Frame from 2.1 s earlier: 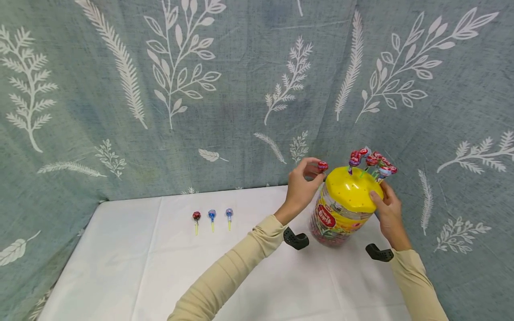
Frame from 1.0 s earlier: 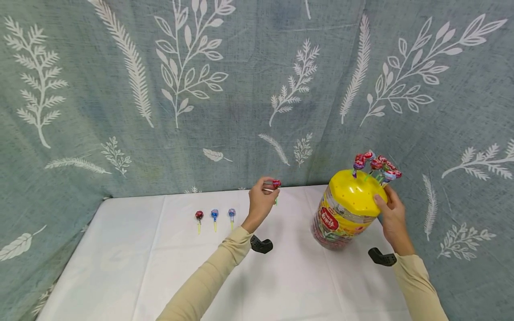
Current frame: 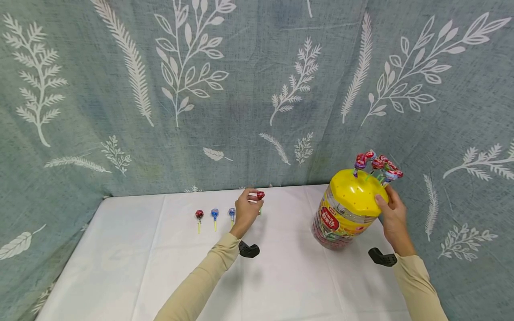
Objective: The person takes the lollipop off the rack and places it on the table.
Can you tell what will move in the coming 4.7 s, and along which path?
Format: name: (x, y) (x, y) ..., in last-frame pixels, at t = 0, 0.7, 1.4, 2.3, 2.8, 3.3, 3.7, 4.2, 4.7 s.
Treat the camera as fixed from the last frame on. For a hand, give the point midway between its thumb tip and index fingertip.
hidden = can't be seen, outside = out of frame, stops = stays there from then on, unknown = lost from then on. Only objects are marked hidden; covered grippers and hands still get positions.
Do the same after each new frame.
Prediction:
dark red lollipop with green stick: (260, 196) (252, 206) (249, 211) hidden hidden (252, 211) stops
left hand: (252, 195) (243, 205) (240, 210) (253, 196) (270, 187) (290, 179) (311, 170) (329, 167) (345, 164)

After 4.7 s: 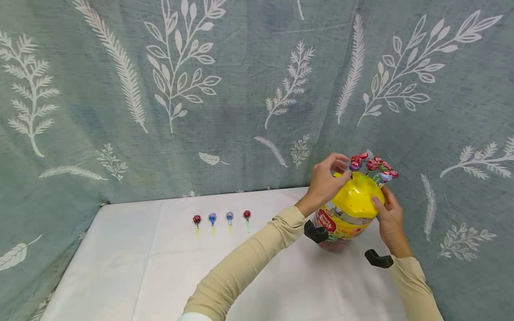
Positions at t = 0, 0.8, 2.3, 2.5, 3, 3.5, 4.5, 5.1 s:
purple lollipop with yellow stick: (355, 167) (352, 157) (298, 177) (293, 181) (281, 191) (272, 199) (260, 210) (261, 212)
left hand: (339, 166) (340, 158) (289, 177) (284, 181) (272, 191) (263, 198) (251, 211) (251, 209)

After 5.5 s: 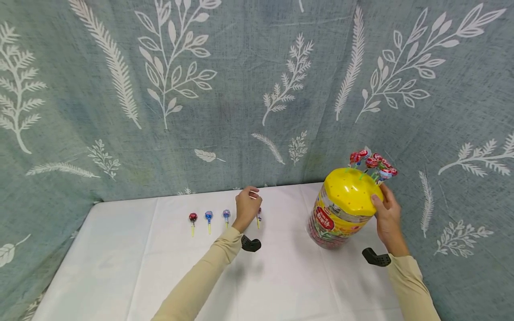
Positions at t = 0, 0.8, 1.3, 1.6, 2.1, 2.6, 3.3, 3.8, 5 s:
bright red lollipop with green stick: (355, 158) (355, 158) (355, 158) (355, 158) (355, 158) (353, 155) (335, 154) (320, 168) (283, 196)
left hand: (250, 194) (284, 176) (310, 166) (321, 162) (338, 158) (341, 154) (325, 156) (309, 170) (275, 196)

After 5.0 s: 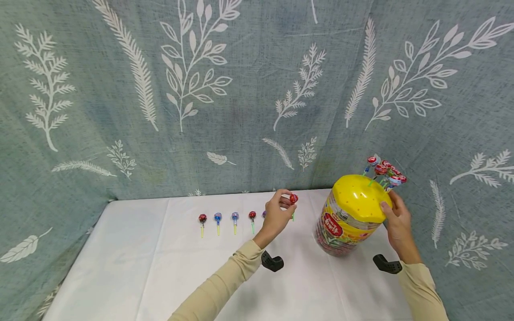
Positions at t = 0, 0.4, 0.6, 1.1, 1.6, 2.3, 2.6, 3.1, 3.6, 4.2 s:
bright red lollipop with green stick: (293, 199) (284, 202) (281, 204) (283, 208) (280, 212) (283, 216) stops
left hand: (285, 199) (276, 202) (272, 204) (273, 208) (272, 213) (274, 209) (276, 199) (287, 186) (297, 179) (320, 176)

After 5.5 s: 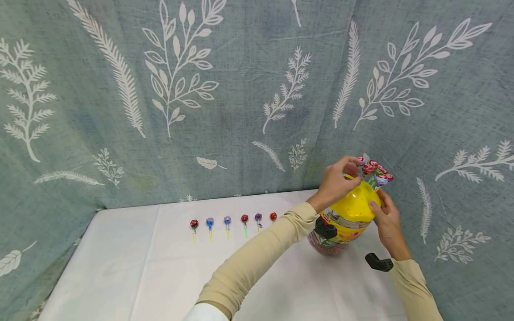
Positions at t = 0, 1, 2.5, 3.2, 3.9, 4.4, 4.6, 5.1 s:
crimson lollipop with green stick: (369, 169) (356, 163) (280, 205) (236, 229) (215, 238) (198, 246) (192, 249) (186, 256)
left hand: (351, 170) (343, 165) (269, 206) (227, 231) (208, 240) (190, 246) (185, 249) (178, 258)

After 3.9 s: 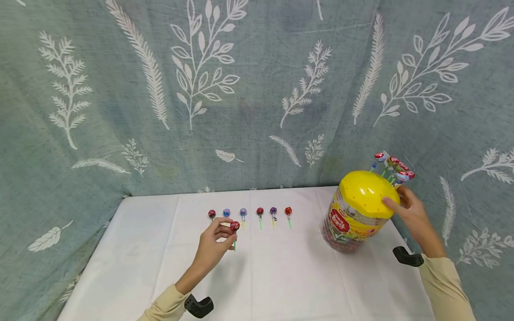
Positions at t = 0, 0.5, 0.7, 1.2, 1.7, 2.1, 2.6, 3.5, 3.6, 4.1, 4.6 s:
crimson lollipop with green stick: (234, 226) (217, 233) (211, 236) (205, 243) (207, 247) stops
left hand: (226, 229) (209, 235) (203, 237) (196, 245) (198, 249) (196, 248) (199, 231) (244, 203) (248, 201) (279, 191) (311, 185)

